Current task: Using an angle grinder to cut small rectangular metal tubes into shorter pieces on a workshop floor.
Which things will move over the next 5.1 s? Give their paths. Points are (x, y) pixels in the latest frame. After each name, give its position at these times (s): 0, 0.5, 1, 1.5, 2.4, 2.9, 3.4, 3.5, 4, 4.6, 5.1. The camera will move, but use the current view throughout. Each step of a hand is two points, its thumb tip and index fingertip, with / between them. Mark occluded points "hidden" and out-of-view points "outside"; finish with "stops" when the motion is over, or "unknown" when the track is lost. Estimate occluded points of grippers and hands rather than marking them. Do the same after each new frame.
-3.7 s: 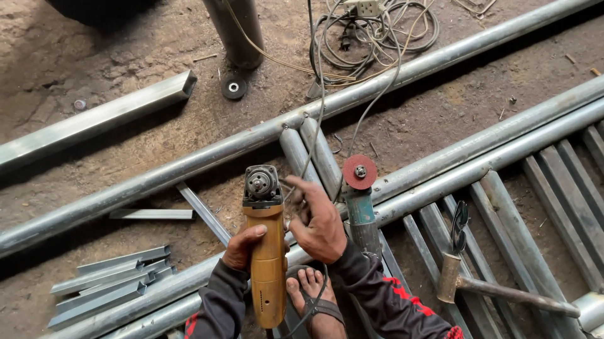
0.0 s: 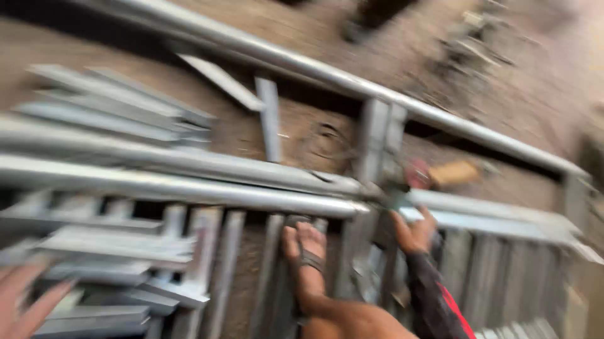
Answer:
teal angle grinder with a red disc: (404, 200) (416, 199) (411, 206) (413, 202) (370, 163) (370, 175) (377, 164) (374, 168) (349, 162) stops
short rectangular metal tube: hidden (115, 254) (96, 249) (239, 186) (247, 185) (247, 185) (247, 183) (247, 181) (243, 184) stops
left hand: (70, 287)/(63, 263) (85, 208)/(59, 238) (83, 237)/(101, 269) (228, 183)/(214, 186) (379, 232)/(338, 195) (347, 239)/(336, 206) (265, 179)/(245, 154) (259, 173)/(253, 167) (253, 168)/(255, 167) stops
right hand: (395, 214)/(420, 209) (302, 229)/(313, 224) (395, 208)/(404, 206) (388, 204)/(402, 205) (365, 158)/(353, 154) (367, 172)/(367, 174) (367, 168)/(369, 166) (360, 179)/(369, 169) (335, 178)/(345, 166) (334, 176)/(344, 163) (336, 175)/(346, 159)

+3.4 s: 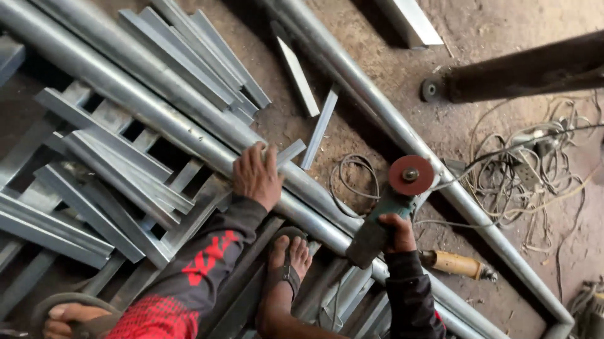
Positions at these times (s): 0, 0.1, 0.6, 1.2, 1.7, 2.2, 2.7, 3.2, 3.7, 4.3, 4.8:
teal angle grinder with a red disc: (389, 212) (383, 214) (361, 197) (362, 196) (361, 195) (358, 191) (356, 187) (358, 189) (364, 192) (354, 189) (355, 187)
short rectangular metal tube: (264, 173) (264, 172) (261, 173) (261, 172) (259, 173) (258, 173) (258, 173) (260, 174) (271, 178) stops
left hand: (279, 177)/(274, 146) (276, 169)/(275, 160) (275, 162)/(278, 161) (280, 162)/(279, 162) (278, 161)/(277, 162) (278, 163)/(275, 164) (278, 162)/(275, 165) (277, 163)/(277, 163) (291, 180)/(287, 159) stops
right hand: (380, 212)/(382, 211) (368, 219)/(380, 213) (345, 206)/(359, 200) (344, 205)/(358, 196) (346, 204)/(362, 193) (340, 202)/(355, 193) (337, 197)/(350, 189) (337, 201)/(352, 192) (344, 198)/(358, 196) (335, 195)/(347, 188) (335, 193)/(348, 186)

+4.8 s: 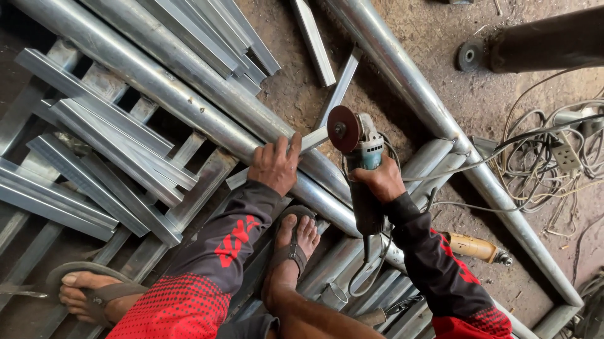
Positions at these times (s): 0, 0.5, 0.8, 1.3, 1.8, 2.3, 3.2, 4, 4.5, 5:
teal angle grinder with a red disc: (368, 169) (368, 166) (370, 164) (373, 167) (374, 168) (372, 169) (374, 187) (364, 193) (358, 193) (356, 189)
short rectangular metal tube: (279, 157) (280, 158) (279, 158) (277, 159) (275, 157) (275, 157) (262, 151) stops
left hand: (302, 155)/(297, 135) (303, 156)/(296, 134) (305, 156)/(296, 135) (297, 152)/(293, 139) (295, 149)/(288, 151) (294, 148)/(291, 141) (287, 157)/(289, 142) stops
right hand: (346, 176)/(361, 168) (346, 174)/(360, 167) (348, 175)/(361, 168) (348, 176)/(362, 170) (352, 179)/(369, 175) (345, 178)/(360, 173) (353, 195)/(368, 188) (339, 204)/(354, 192) (331, 204)/(350, 193) (336, 196)/(351, 191)

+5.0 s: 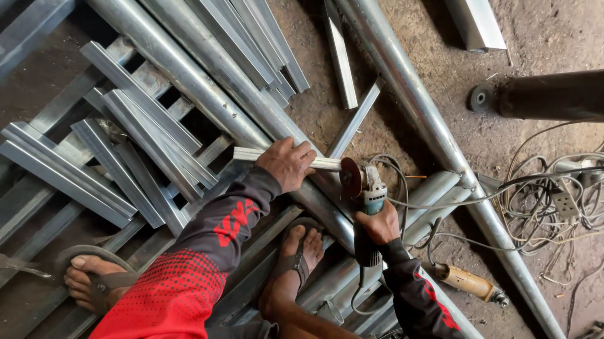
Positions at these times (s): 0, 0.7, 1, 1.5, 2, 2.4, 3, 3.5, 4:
teal angle grinder with a red disc: (371, 208) (371, 207) (373, 208) (375, 210) (380, 211) (383, 215) (377, 202) (379, 200) (381, 193)
short rectangular metal tube: (288, 159) (288, 159) (289, 159) (287, 160) (286, 154) (290, 149) stops
left hand: (313, 169)/(309, 157) (311, 166)/(308, 157) (309, 164)/(308, 157) (312, 167)/(308, 158) (313, 157)/(307, 150) (310, 153)/(304, 146) (307, 152)/(309, 140) (306, 152)/(308, 141) (307, 149)/(304, 145)
right hand: (351, 213)/(365, 210) (350, 211)/(367, 209) (349, 212)/(368, 211) (353, 217)/(369, 212) (362, 213)/(378, 211) (362, 220)/(378, 215) (357, 209)/(372, 205) (360, 205)/(377, 200) (360, 198)/(375, 195)

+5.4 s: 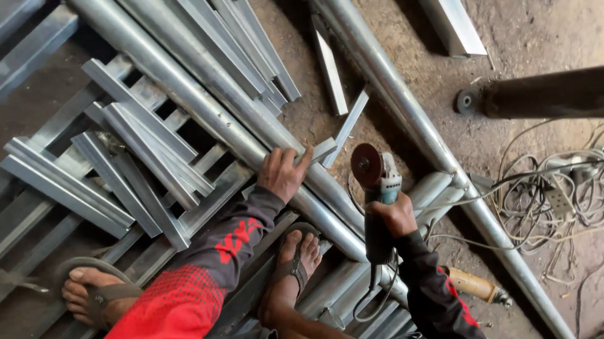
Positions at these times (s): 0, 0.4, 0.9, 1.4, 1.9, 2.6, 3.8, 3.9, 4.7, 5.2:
teal angle grinder with a red disc: (384, 202) (375, 181) (376, 177) (378, 176) (377, 176) (378, 180) (380, 190) (382, 193) (378, 194) (390, 201)
left hand: (301, 164)/(311, 147) (304, 164)/(312, 147) (301, 165)/(313, 148) (298, 165)/(315, 147) (299, 169)/(316, 148) (297, 168)/(316, 147) (304, 174)/(320, 153) (303, 172)/(321, 150) (306, 172)/(319, 151) (312, 172)/(314, 154)
right hand: (364, 204)/(377, 203) (355, 185)/(369, 181) (358, 185)/(370, 180) (358, 185)/(371, 183) (356, 187)/(371, 185) (356, 190)/(372, 188) (361, 194)/(375, 192) (365, 197)/(378, 196) (357, 200)/(370, 196) (372, 205)/(384, 204)

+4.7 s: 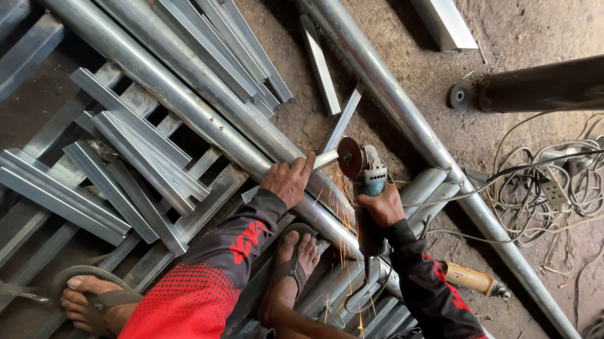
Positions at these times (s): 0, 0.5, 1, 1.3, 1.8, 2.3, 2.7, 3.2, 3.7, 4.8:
teal angle grinder with a red disc: (373, 194) (385, 201) (371, 210) (373, 205) (372, 204) (368, 204) (368, 205) (369, 203) (367, 203) (379, 205)
short rectangular metal tube: (291, 176) (291, 174) (278, 172) (278, 171) (277, 171) (278, 171) (278, 171) (278, 172) (278, 171) (269, 140)
left hand: (300, 175)/(313, 153) (307, 174)/(308, 155) (302, 176)/(297, 164) (303, 175)/(298, 163) (298, 173)/(299, 164) (303, 175)/(297, 164) (304, 176)/(297, 164) (303, 177)/(300, 164) (301, 177)/(298, 164) (269, 151)/(268, 157)
right hand: (351, 201)/(364, 196) (367, 205)/(379, 204) (353, 222)/(367, 214) (355, 218)/(370, 209) (354, 216)/(370, 205) (351, 214)/(364, 206) (355, 212)/(368, 207) (354, 211)/(367, 205) (350, 210)/(364, 203) (364, 210)/(376, 206)

